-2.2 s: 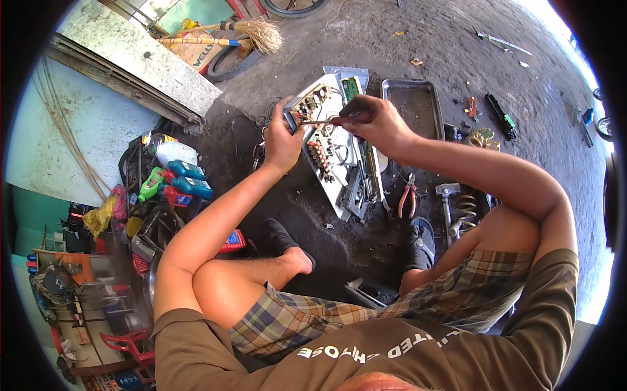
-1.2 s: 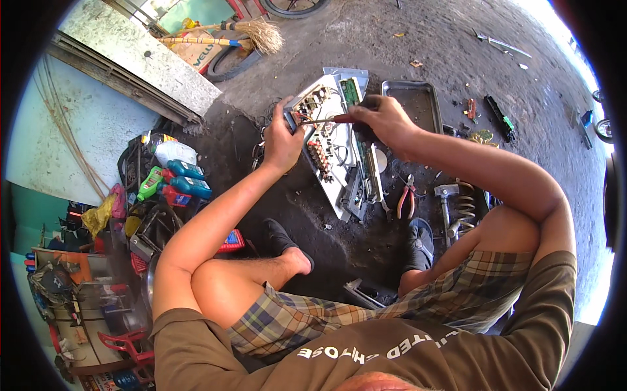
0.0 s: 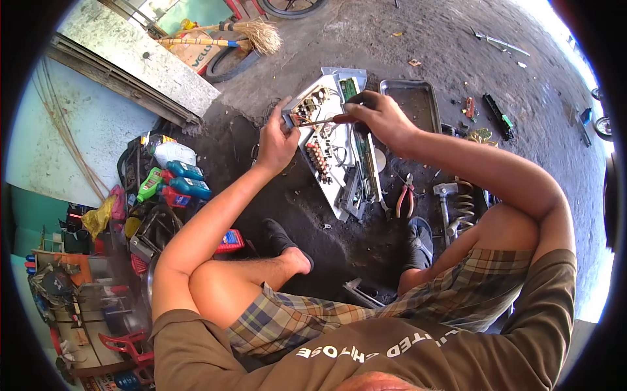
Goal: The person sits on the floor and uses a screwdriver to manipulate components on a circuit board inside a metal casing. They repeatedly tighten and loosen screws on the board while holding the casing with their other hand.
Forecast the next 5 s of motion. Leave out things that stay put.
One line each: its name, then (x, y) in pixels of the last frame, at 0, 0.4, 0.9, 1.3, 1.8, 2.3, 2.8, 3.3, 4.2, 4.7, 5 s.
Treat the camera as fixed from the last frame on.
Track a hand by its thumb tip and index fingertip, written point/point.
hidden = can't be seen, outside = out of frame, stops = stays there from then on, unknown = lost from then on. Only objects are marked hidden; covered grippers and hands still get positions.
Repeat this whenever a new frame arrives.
red-handled screwdriver: (339, 119) (337, 121) (336, 119) (335, 116) (336, 122) (338, 120) (337, 118) (331, 120) (347, 142) (359, 170) (368, 171)
left hand: (297, 125)/(290, 98) (296, 125)/(289, 100) (295, 126)/(288, 102) (295, 126)/(287, 103) (294, 126)/(287, 103) (296, 127)/(283, 103) (295, 128)/(292, 121) (295, 125)/(292, 120) (294, 128)/(288, 125) (317, 147)/(313, 140) (321, 151)/(316, 142)
right hand: (349, 111)/(348, 112) (340, 119)/(345, 119) (345, 118)/(350, 114) (349, 115)/(349, 113) (346, 121)/(347, 117) (348, 118)/(348, 117) (342, 121)/(342, 116) (341, 125)/(337, 117) (339, 109)/(344, 116) (320, 142)/(325, 148) (327, 149)/(330, 151)

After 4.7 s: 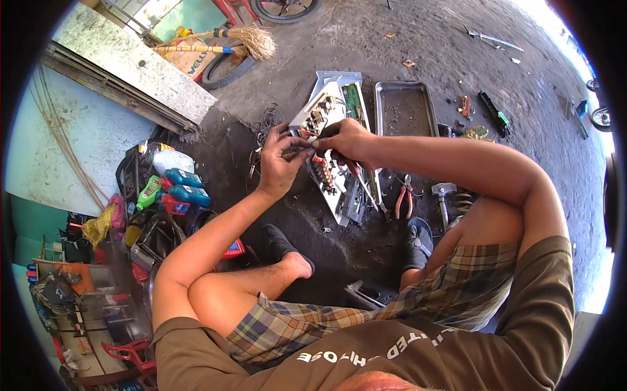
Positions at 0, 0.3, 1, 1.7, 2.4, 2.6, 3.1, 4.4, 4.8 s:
red-handled screwdriver: (356, 173) (364, 174) (412, 131) (329, 120) (329, 138) (329, 138) (330, 138) (337, 134) (337, 135)
metal casing with circuit boards: (335, 154) (336, 156) (322, 154) (310, 168) (313, 169) stops
left hand: (313, 151)/(308, 144) (317, 155)/(311, 147) (292, 130)/(268, 115) (304, 139)/(288, 126) (307, 139)/(294, 135) (306, 138)/(294, 136) (307, 139)/(294, 138) (321, 144)/(316, 121) (315, 138)/(313, 131)
right hand: (316, 146)/(321, 152) (322, 153)/(326, 155) (394, 89)/(396, 103) (341, 124)/(335, 123) (341, 148)/(335, 140) (340, 146)/(332, 138) (339, 140)/(330, 143) (343, 139)/(344, 133) (342, 130)/(343, 134)

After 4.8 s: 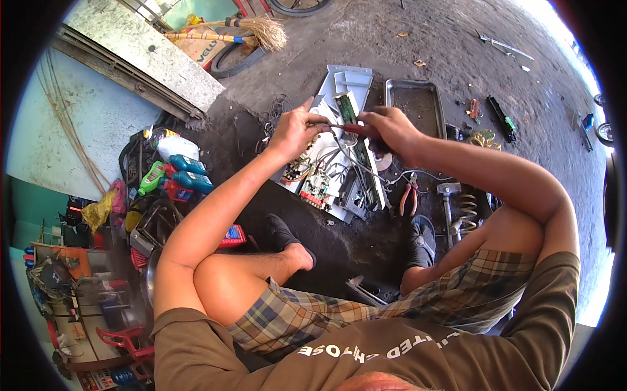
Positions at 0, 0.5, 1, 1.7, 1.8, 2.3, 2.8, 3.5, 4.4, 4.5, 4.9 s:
left hand: (328, 130)/(326, 123) (326, 131)/(326, 122) (328, 130)/(327, 122) (331, 131)/(332, 124) (329, 132)/(329, 125) (327, 131)/(328, 124) (326, 130)/(324, 123) (309, 125)/(313, 120) (304, 127)/(310, 120) (305, 127)/(312, 119) (310, 126)/(316, 120)
right hand: (357, 123)/(357, 128) (352, 130)/(357, 130) (356, 125)/(358, 127) (354, 131)/(362, 135) (351, 126)/(358, 134) (353, 129)/(359, 137) (353, 135)/(360, 136) (357, 124)/(355, 123) (353, 129)/(354, 126) (353, 130)/(353, 130) (350, 134)/(355, 140)

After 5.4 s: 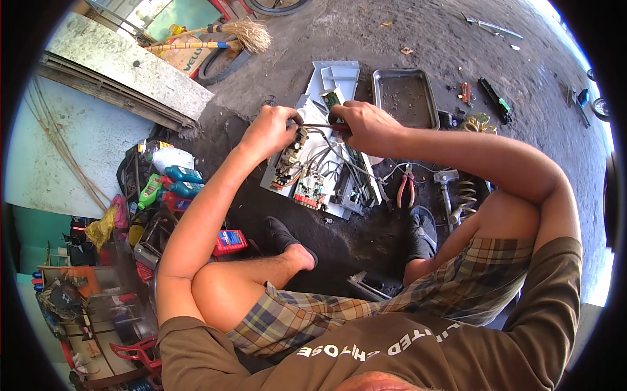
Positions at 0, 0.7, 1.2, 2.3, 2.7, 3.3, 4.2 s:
red-handled screwdriver: (337, 127) (347, 130) (351, 134) (332, 122) (334, 127) (330, 127) (334, 124)
right hand: (343, 134)/(338, 123) (346, 137)/(347, 131) (347, 136)/(351, 136) (321, 129)/(319, 123) (318, 133)/(318, 131) (317, 136)/(320, 135) (320, 134)/(323, 133)

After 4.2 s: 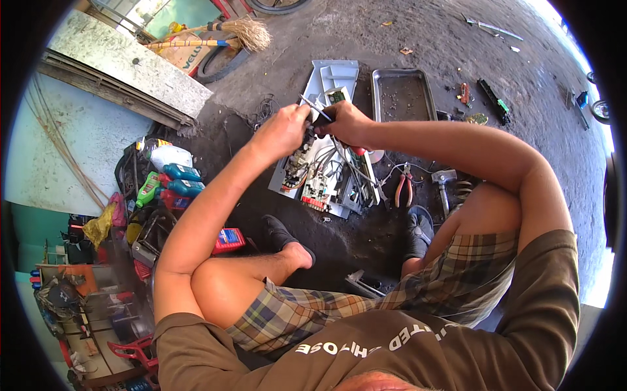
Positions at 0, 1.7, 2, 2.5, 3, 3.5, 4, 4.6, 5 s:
red-handled screwdriver: (332, 123) (382, 95) (400, 115) (318, 145) (305, 134) stops
metal casing with circuit boards: (319, 163) (314, 161) (308, 160) (303, 161) stops
left hand: (302, 123)/(304, 114) (307, 134)/(291, 104) (297, 155)/(283, 124) (284, 147)/(266, 128) (289, 139)/(261, 131) stops
right hand: (318, 134)/(321, 132) (371, 79)/(373, 92) (390, 103)/(394, 115) (320, 148)/(320, 146) (307, 139)/(309, 140) (310, 140)/(308, 140) (310, 138)/(307, 139) (309, 143)/(305, 141) (304, 138)/(305, 143)

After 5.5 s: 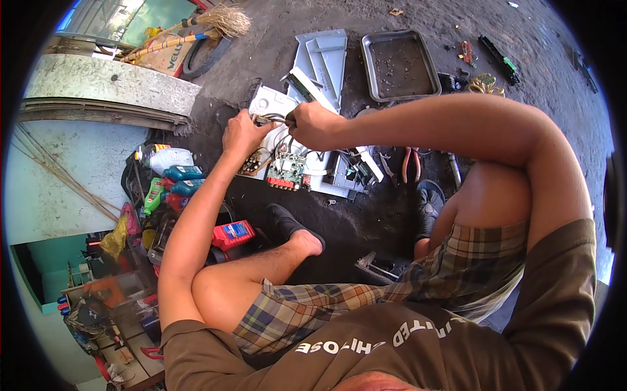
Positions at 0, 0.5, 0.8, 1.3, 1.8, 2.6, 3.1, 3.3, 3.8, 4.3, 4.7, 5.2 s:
left hand: (279, 125)/(249, 121) (280, 125)/(248, 122) (280, 125)/(248, 121) (273, 128)/(248, 120) (273, 126)/(250, 118) (272, 126)/(261, 110) stops
right hand: (293, 130)/(300, 131) (294, 129)/(296, 129) (293, 127)/(295, 127) (286, 115)/(293, 124) (290, 114)/(295, 110) (298, 119)/(299, 107) (293, 127)/(291, 114) (295, 124)/(294, 112) (297, 119)/(295, 109) (297, 128)/(292, 115) stops

